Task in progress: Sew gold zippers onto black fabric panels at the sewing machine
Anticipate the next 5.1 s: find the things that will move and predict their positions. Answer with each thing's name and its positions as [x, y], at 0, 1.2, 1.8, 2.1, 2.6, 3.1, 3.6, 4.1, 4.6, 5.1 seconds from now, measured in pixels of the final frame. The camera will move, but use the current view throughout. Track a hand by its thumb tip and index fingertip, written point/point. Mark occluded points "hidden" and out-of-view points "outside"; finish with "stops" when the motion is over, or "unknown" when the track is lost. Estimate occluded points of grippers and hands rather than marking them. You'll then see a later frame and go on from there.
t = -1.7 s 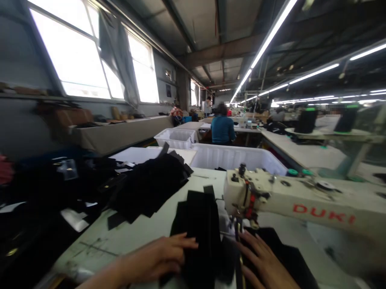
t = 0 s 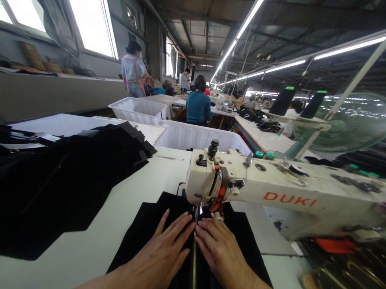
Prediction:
black fabric panel with gold zipper and ring: [232, 245] [232, 241] [232, 239] [231, 239] [230, 238] [230, 241] [231, 238] [235, 260] [238, 271] [239, 276]
black fabric panel with strap: [157, 237] [159, 232] [157, 232] [157, 232] [157, 233] [156, 234] [158, 233] [149, 260] [150, 269] [152, 262]
left hand: [184, 249]/[200, 228] [184, 253]/[196, 229] [184, 258]/[198, 228] [183, 259]/[197, 229] [185, 262]/[198, 232] [182, 253]/[198, 229] [186, 248]/[200, 223] outside/[197, 267] outside outside
right hand: [199, 237]/[193, 228] [201, 236]/[194, 228] [201, 236]/[195, 225] [201, 236]/[195, 225] [201, 236]/[195, 226] [202, 236]/[195, 226] [202, 229]/[196, 220] [200, 250]/[197, 228] outside/[194, 267] outside

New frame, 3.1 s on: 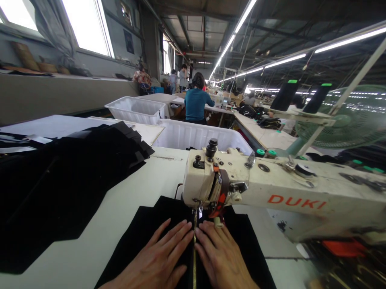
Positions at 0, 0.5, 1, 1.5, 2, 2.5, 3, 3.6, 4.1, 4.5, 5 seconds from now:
black fabric panel with gold zipper and ring: [232, 247] [233, 244] [237, 267] [241, 280] [243, 288] [239, 274] [238, 264] [240, 279] outside outside outside
black fabric panel with strap: [152, 241] [155, 240] [145, 272] [144, 285] [146, 277] [147, 274] [146, 267] outside outside outside outside
left hand: [181, 260]/[198, 235] [185, 255]/[199, 227] outside/[197, 277] outside outside outside outside outside outside outside outside
right hand: [202, 243]/[195, 231] [202, 234]/[195, 225] [200, 257]/[196, 233] outside/[194, 276] outside outside [230, 263]/[213, 254] outside outside outside [222, 274]/[212, 246]

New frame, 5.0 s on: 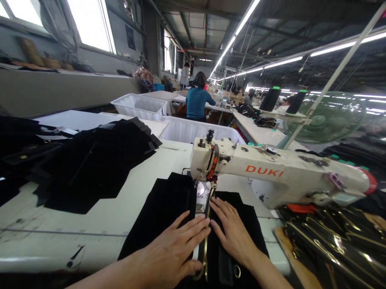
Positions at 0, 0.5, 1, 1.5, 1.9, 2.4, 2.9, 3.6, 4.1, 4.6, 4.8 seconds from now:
black fabric panel with gold zipper and ring: [236, 237] [226, 215] [226, 220] [229, 222] [228, 222] [229, 223] [229, 223] [229, 222] [228, 232] [228, 225] [225, 225]
black fabric panel with strap: [164, 221] [164, 208] [161, 216] [160, 214] [163, 213] [161, 214] [162, 214] [163, 212] [162, 217] [160, 214] [160, 214]
left hand: [197, 261]/[216, 230] [199, 243]/[206, 213] [192, 269]/[204, 241] [185, 272]/[208, 233] [197, 254]/[208, 236] [195, 238]/[206, 236] [195, 244]/[206, 237] [199, 215]/[206, 218] [199, 229]/[207, 214] [199, 255]/[205, 230] [194, 270]/[200, 227]
right hand: [215, 219]/[209, 203] [202, 200]/[196, 191] [206, 222]/[198, 214] [207, 268]/[206, 273] [208, 266]/[205, 250] [196, 236]/[189, 255] [201, 237]/[193, 248] [201, 228]/[195, 228] [195, 279]/outside [203, 214]/[197, 200] [200, 220]/[195, 203]

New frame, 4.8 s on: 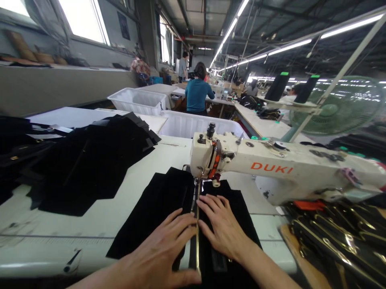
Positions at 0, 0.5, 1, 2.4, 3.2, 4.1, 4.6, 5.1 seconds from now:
black fabric panel with gold zipper and ring: [228, 225] [226, 214] [225, 211] [226, 207] [226, 206] [225, 203] [225, 198] [227, 207]
black fabric panel with strap: [158, 214] [164, 208] [166, 207] [168, 203] [168, 201] [168, 199] [166, 197] [176, 203]
left hand: [196, 274]/[201, 228] [184, 220]/[191, 200] [183, 194]/[188, 182] [188, 210]/[200, 193] [187, 213]/[200, 197] [184, 212]/[199, 202] [196, 216]/[200, 201] [199, 220]/[203, 203]
right hand: [202, 220]/[196, 201] [201, 213]/[196, 198] [204, 212]/[195, 196] [205, 214]/[196, 196] [207, 213]/[197, 197] [204, 212]/[196, 196] [201, 201]/[197, 191] unknown

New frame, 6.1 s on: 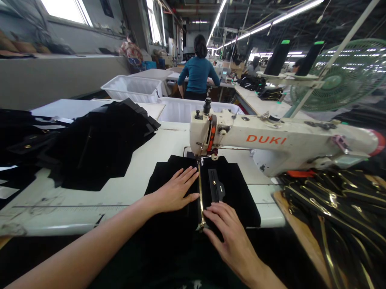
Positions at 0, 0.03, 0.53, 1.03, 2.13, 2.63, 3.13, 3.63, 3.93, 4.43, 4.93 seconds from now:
black fabric panel with gold zipper and ring: [227, 194] [227, 194] [226, 194] [226, 194] [226, 189] [225, 180] [225, 177] [223, 175] [225, 180] [227, 189] [228, 190]
black fabric panel with strap: [172, 194] [172, 194] [171, 194] [170, 194] [171, 186] [172, 180] [173, 176] [172, 175] [173, 178] [169, 187] [168, 187]
right hand: [209, 227]/[203, 212] [209, 227]/[202, 213] [207, 229]/[198, 212] [206, 227]/[198, 219] [205, 207]/[200, 207] [203, 180]/[199, 170] [204, 173]/[200, 165] [204, 173]/[199, 165] [205, 172]/[199, 164] [203, 220]/[197, 201] [203, 211]/[195, 206]

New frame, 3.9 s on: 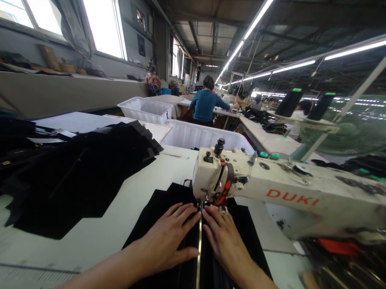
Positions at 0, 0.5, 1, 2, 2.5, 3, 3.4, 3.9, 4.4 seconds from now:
black fabric panel with gold zipper and ring: [234, 239] [239, 264] [240, 266] [236, 248] [234, 232] [234, 220] [236, 214] [235, 212] [230, 201]
black fabric panel with strap: [166, 226] [157, 247] [155, 250] [160, 238] [164, 216] [170, 206] [173, 195] [174, 195] [179, 204]
left hand: [195, 247]/[204, 212] outside/[194, 277] outside outside [178, 266]/[204, 255] [178, 273]/[203, 229] [186, 249]/[204, 213] [190, 235]/[204, 214] [187, 233]/[204, 217]
right hand: [208, 222]/[201, 208] outside/[194, 281] outside [205, 281]/[197, 284] [198, 250]/[195, 248] [202, 227]/[196, 226] [203, 213]/[197, 212] [206, 212]/[207, 205] [207, 196]/[209, 196]

